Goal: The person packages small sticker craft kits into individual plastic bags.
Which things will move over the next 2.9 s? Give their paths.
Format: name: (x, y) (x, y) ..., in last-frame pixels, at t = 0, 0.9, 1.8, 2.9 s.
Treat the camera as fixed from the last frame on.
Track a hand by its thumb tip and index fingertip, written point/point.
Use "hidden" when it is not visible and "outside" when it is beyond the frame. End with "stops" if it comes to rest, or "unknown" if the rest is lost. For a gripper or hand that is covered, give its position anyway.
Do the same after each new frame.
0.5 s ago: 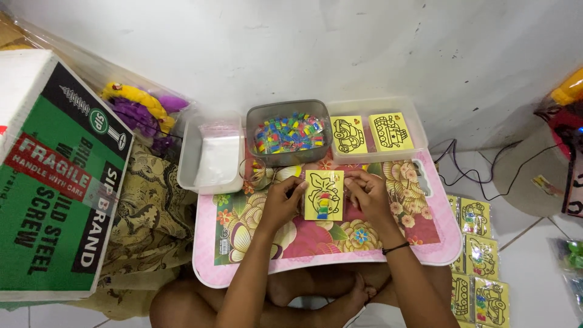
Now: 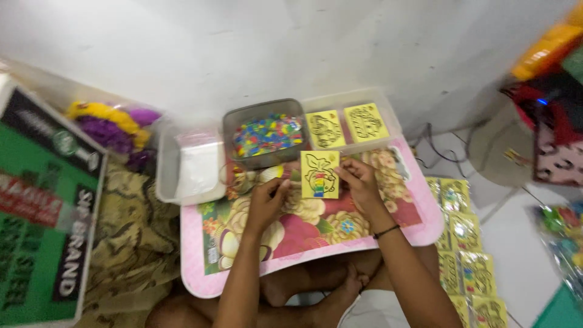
bagged yellow fish sticker kit: (320, 175) (490, 230) (461, 228) (458, 223)
left hand: (289, 183)/(293, 188) (287, 189)/(289, 200) (268, 189)/(270, 193) (267, 186)/(269, 191)
right hand: (335, 170)/(336, 171) (514, 230)/(510, 231) (482, 222)/(482, 224) (434, 230)/(446, 223)

